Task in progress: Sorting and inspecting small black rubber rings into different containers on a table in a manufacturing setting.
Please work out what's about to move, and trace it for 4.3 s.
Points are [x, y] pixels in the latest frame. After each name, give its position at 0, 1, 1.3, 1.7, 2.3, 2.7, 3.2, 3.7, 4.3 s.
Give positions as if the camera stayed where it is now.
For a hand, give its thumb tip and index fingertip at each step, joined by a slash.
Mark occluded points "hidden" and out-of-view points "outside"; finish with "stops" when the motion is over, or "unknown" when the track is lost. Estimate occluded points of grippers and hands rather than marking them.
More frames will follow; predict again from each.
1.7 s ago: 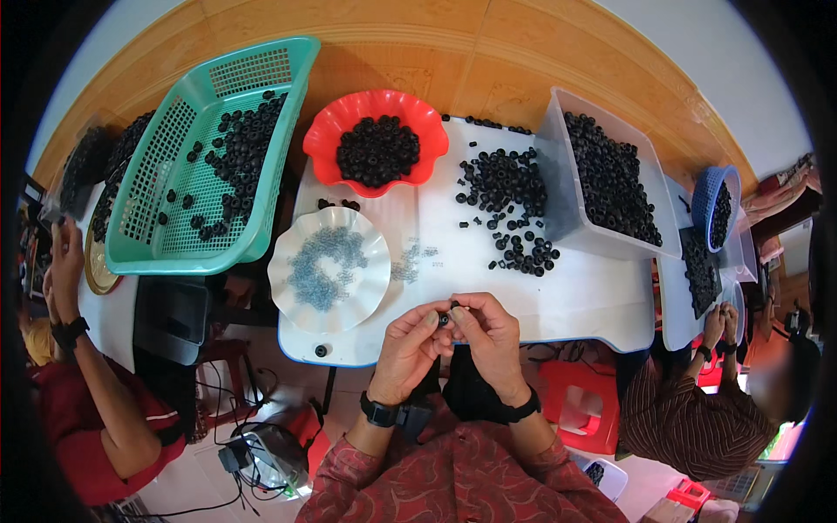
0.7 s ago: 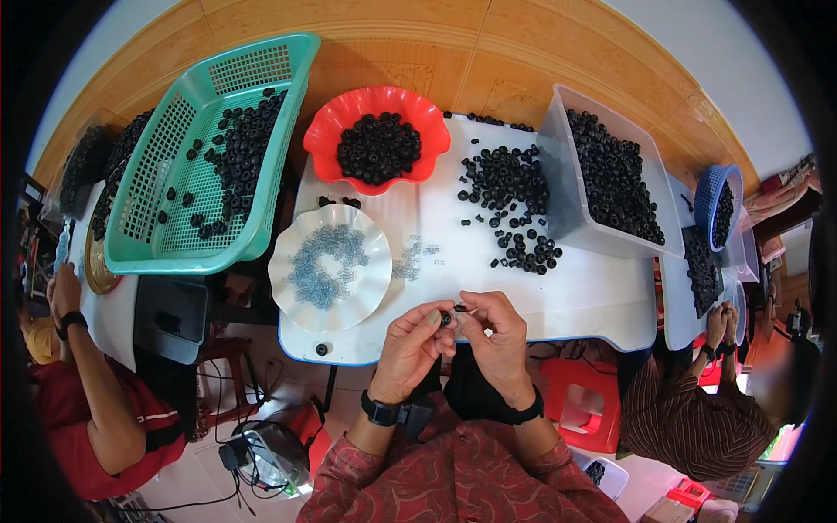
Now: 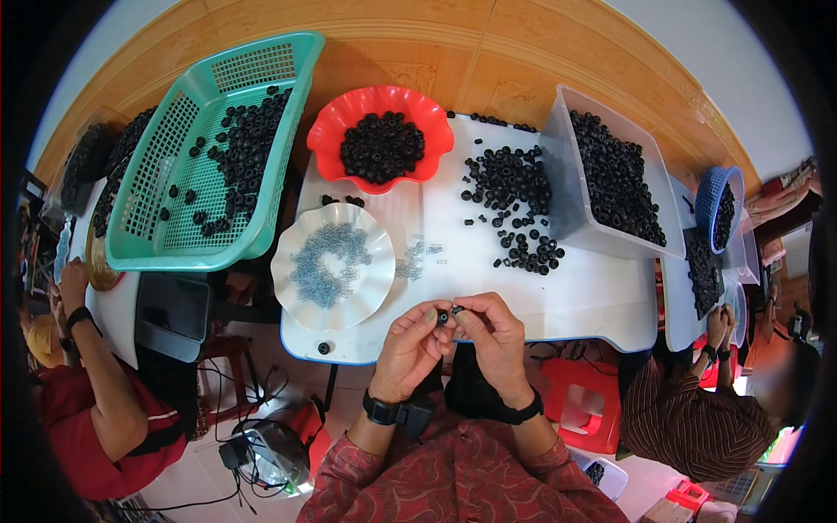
left hand: [430, 313]/[446, 305] [434, 315]/[448, 303] [433, 314]/[448, 302] [433, 313]/[449, 303] [435, 316]/[450, 304] [437, 317]/[450, 304] [438, 318]/[451, 306] [442, 320]/[453, 309] [444, 322]/[455, 314]
right hand: [462, 315]/[460, 303] [458, 327]/[454, 317] [464, 323]/[457, 315] [464, 320]/[460, 313] [462, 319]/[461, 310] [462, 321]/[463, 312] [464, 322]/[466, 312] [467, 322]/[469, 312] [464, 332]/[465, 321]

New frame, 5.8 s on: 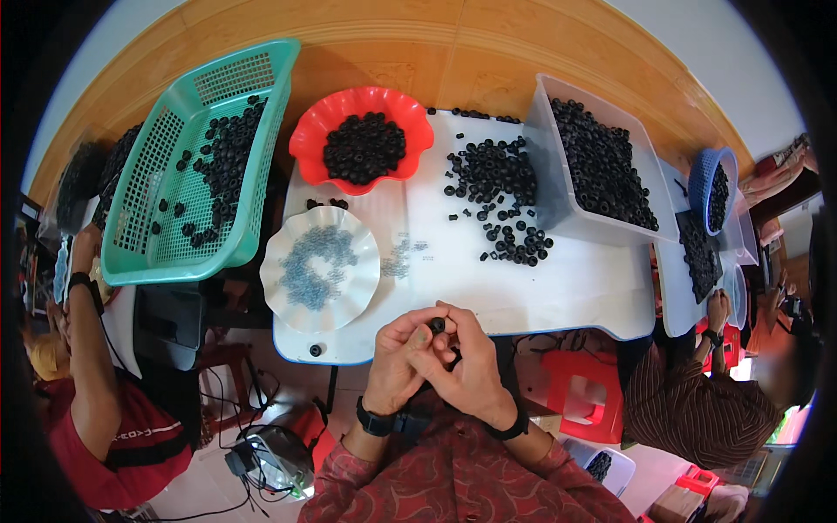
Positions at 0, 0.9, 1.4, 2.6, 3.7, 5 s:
left hand: [425, 326]/[440, 313] [418, 338]/[432, 311] [408, 340]/[427, 317] [440, 332]/[451, 324] [429, 334]/[440, 313] [408, 327]/[428, 306]
right hand: [417, 352]/[441, 310] [408, 342]/[431, 304] [408, 358]/[433, 302] [457, 343]/[455, 329] [412, 351]/[439, 310] [411, 345]/[434, 301]

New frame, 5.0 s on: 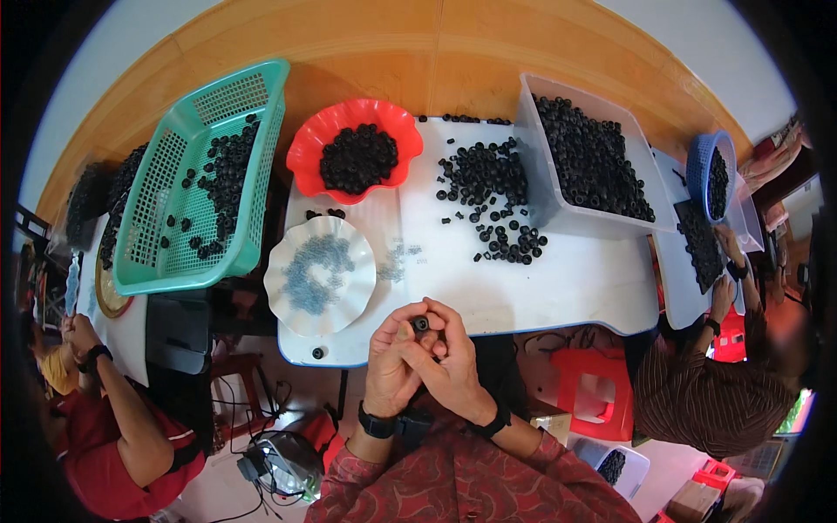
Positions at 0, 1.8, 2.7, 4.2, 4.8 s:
left hand: [402, 327]/[422, 307] [416, 262]/[418, 247] [416, 261]/[416, 252] [469, 307]/[473, 313] [468, 246]/[482, 232]
right hand: [407, 345]/[428, 302] [472, 335]/[465, 331] [469, 341]/[465, 336] [487, 317]/[485, 310] [528, 266]/[530, 261]

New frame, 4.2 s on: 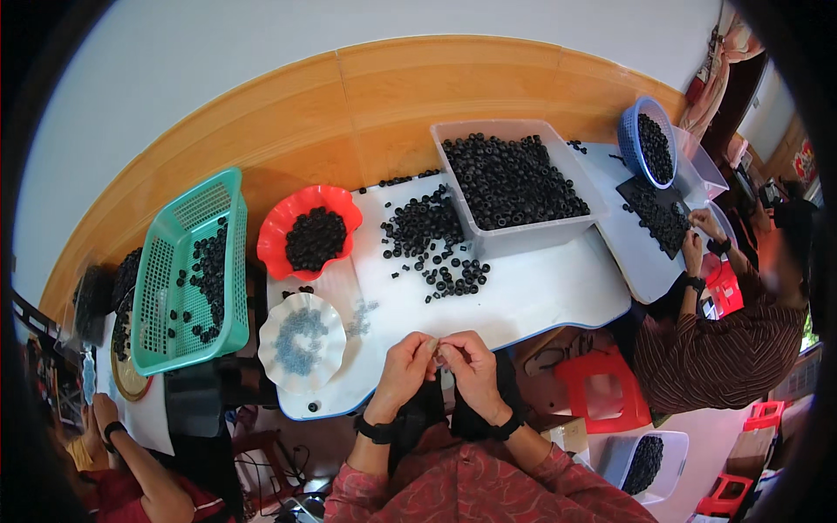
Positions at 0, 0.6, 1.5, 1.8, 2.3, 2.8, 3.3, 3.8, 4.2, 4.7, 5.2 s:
black ring-shaped part: hidden hidden [406, 299] [408, 320] [407, 333] [411, 339] [413, 343] [414, 350] [410, 352] [405, 350] [400, 349]
left hand: [431, 343]/[437, 347] [422, 291]/[431, 275] [404, 303]/[405, 291] [400, 327]/[405, 309] [395, 335]/[407, 321] [400, 336]/[411, 329] [404, 339]/[413, 334] [403, 345]/[412, 342] [397, 345]/[410, 344] [403, 349]/[411, 340] [390, 348]/[401, 336]
right hand: [448, 347]/[445, 342] [479, 294]/[480, 288] [455, 306]/[454, 299] [460, 308]/[459, 300] [451, 322]/[450, 314] [428, 338]/[425, 328] [424, 344]/[421, 335] [421, 352]/[419, 345] [420, 350]/[415, 345] [418, 348]/[419, 344] [430, 312]/[425, 300]

